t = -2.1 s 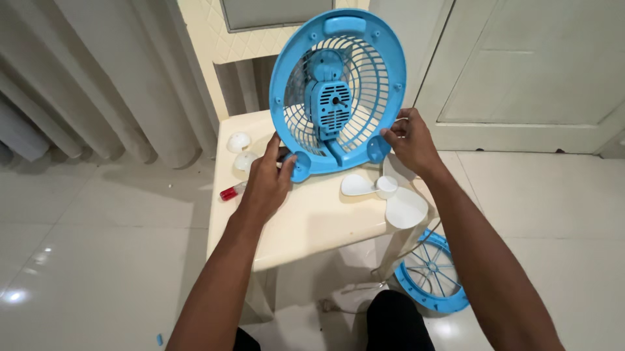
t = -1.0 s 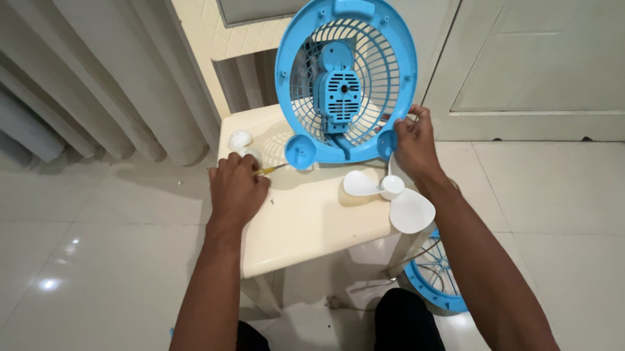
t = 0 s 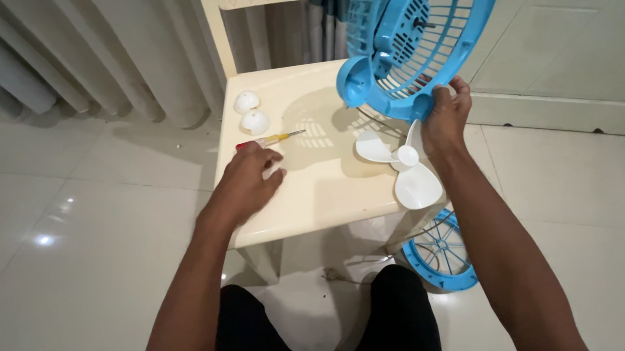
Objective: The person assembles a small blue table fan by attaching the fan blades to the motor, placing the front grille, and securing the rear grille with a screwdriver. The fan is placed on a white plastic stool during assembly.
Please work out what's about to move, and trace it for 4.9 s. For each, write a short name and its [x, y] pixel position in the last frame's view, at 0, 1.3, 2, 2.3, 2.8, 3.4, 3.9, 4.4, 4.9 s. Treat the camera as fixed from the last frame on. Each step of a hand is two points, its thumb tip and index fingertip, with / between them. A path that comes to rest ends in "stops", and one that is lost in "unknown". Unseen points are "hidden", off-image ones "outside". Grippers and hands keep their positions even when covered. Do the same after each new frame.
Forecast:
blue fan body with motor and rear grille: [410, 41] [413, 26] [388, 36] [375, 41] [368, 51] [367, 51] [377, 50] [370, 50] [370, 51]
left hand: [282, 173]/[279, 159] [341, 111]/[339, 110] [280, 166]/[281, 163] [282, 165]/[285, 161] [283, 164]/[287, 159] [293, 152]/[283, 137] [315, 92]/[305, 68] [307, 97]/[303, 84] [309, 99]/[305, 88]
right hand: [437, 86]/[446, 72] [435, 84]/[446, 73] [428, 88]/[438, 74] [427, 88]/[437, 74] [423, 94]/[434, 77] [422, 94]/[434, 74] [437, 93]/[452, 74] [407, 161]/[414, 138] [410, 166]/[412, 140]

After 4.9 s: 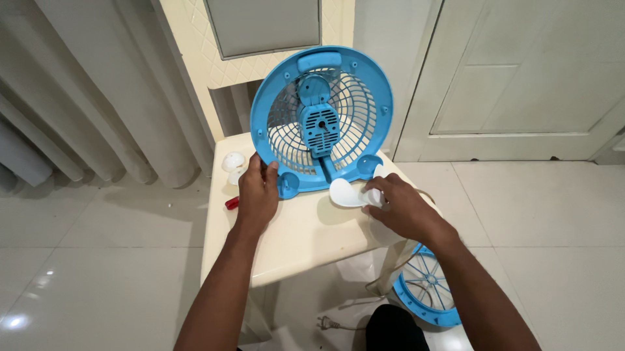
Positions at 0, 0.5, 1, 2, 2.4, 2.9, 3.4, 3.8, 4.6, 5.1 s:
white three-blade propeller: [369, 197] [375, 159] [377, 152] [376, 154] [377, 155] [371, 148] [355, 124] [348, 118] [348, 120] [342, 123]
left hand: [275, 163]/[272, 154] [277, 163]/[273, 152] [280, 163]/[275, 151] [272, 161]/[260, 140] [270, 162]/[261, 141] [279, 165]/[272, 151] [292, 173]/[282, 157] [295, 176]/[284, 156] [256, 122]/[254, 111] [264, 108]/[296, 104]
right hand: [365, 211]/[365, 189] [388, 165]/[374, 149] [385, 159]/[380, 137] [374, 165]/[380, 152] [376, 165]/[385, 148] [368, 160]/[377, 147] [352, 135]/[358, 121] [342, 132]/[351, 116] [341, 135]/[347, 114] [340, 138]/[344, 114]

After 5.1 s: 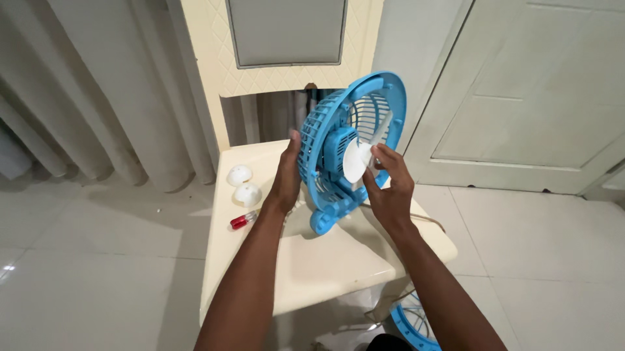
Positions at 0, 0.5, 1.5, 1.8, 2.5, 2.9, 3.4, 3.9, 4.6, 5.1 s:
blue front grille with cartoon face: [417, 321] [417, 321] [417, 321] [417, 321] [417, 321] [417, 321] [417, 321] [417, 321] [417, 321] [436, 313]
left hand: [292, 134]/[321, 130] [295, 135]/[321, 129] [301, 134]/[329, 136] [299, 137]/[324, 130] [301, 140]/[316, 127] [328, 179]/[298, 143] [307, 180]/[295, 163] [287, 169]/[286, 161] [286, 168]/[288, 157] [289, 164]/[289, 153]
right hand: [364, 170]/[373, 147] [364, 168]/[372, 145] [358, 166]/[369, 143] [357, 166]/[368, 143] [357, 167]/[372, 144] [360, 165]/[376, 145] [358, 176]/[370, 154] [359, 190]/[367, 168] [473, 225]/[468, 230] [403, 343]/[410, 308]

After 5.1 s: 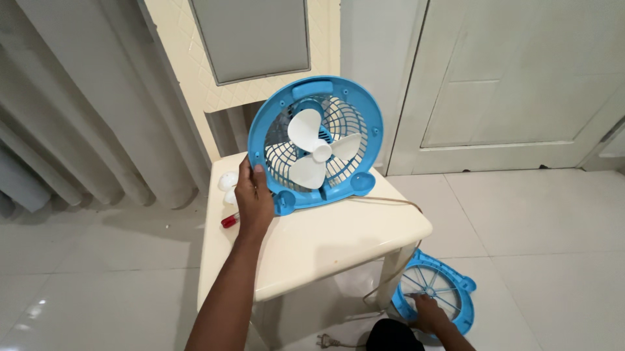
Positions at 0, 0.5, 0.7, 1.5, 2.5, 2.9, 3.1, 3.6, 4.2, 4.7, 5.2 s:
blue fan body with motor and rear grille: [315, 144] [314, 145] [314, 146] [312, 148] [263, 144] stops
blue front grille with cartoon face: [432, 292] [440, 289] [451, 279] [459, 207] [385, 236] [355, 229] [345, 230] stops
left hand: [259, 164]/[261, 154] [258, 166]/[259, 153] [256, 165]/[257, 153] [258, 169]/[256, 154] [252, 179]/[239, 169] [273, 202]/[267, 195] [298, 229]/[301, 212] [301, 230]/[304, 221] [297, 230]/[299, 227] [300, 250]/[298, 241] [301, 243]/[301, 239]
right hand: [404, 325]/[408, 291] [423, 311]/[417, 292] [431, 306]/[428, 288] [435, 260]/[431, 235] [419, 323]/[400, 308] [402, 294]/[385, 288] [402, 288]/[384, 284] [399, 293]/[383, 289] [398, 295]/[382, 290] [400, 291]/[381, 288] [399, 283]/[378, 281]

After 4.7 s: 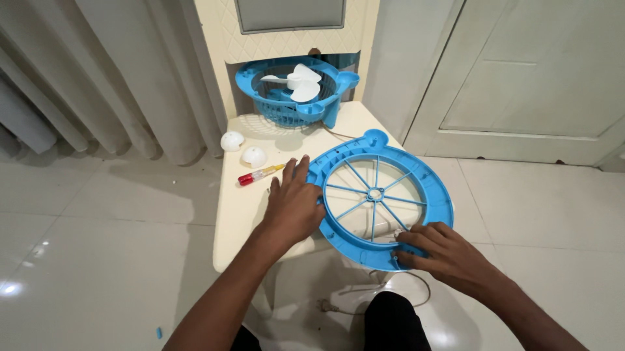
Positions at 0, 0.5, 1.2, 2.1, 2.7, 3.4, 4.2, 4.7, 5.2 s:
blue fan body with motor and rear grille: [294, 92] [294, 92] [294, 92] [298, 87] [301, 98] [332, 82] [334, 93] [338, 91] [339, 94]
blue front grille with cartoon face: [375, 195] [375, 193] [378, 192] [372, 197] [388, 203] [413, 216] [419, 181] [416, 187] [411, 183]
left hand: [319, 210]/[317, 202] [318, 204]/[318, 200] [299, 198]/[292, 188] [295, 98]/[287, 101] [285, 121]/[285, 120] [296, 129]/[285, 111] [289, 137]/[279, 119] [295, 137]/[285, 120] [297, 134]/[277, 115]
right hand: [413, 261]/[396, 255] [415, 253]/[394, 248] [414, 254]/[397, 247] [453, 237]/[466, 230] [456, 235]/[456, 226] [488, 248]/[479, 236] [498, 203]/[490, 187] [499, 200]/[489, 185] [498, 191]/[491, 174]

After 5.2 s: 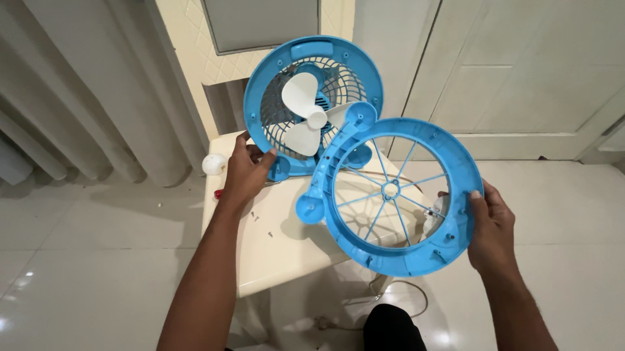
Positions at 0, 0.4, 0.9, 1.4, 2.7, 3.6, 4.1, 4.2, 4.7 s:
blue front grille with cartoon face: [391, 190] [389, 180] [372, 185] [370, 204] [312, 139] [313, 104] [318, 111] [315, 110] [318, 118]
left hand: [273, 150]/[252, 132] [279, 164]/[258, 133] [300, 253]/[316, 221] [324, 268]/[331, 262] [261, 173]/[244, 147] [283, 171]/[231, 121] [284, 168]/[240, 125] [283, 169]/[242, 129] [283, 172]/[271, 161]
right hand: [474, 193]/[466, 176] [485, 183]/[479, 164] [469, 184]/[469, 154] [466, 207]/[469, 176] [362, 169]/[376, 132] [354, 155]/[366, 129] [356, 158]/[363, 136] [357, 159]/[363, 137] [355, 160]/[366, 141]

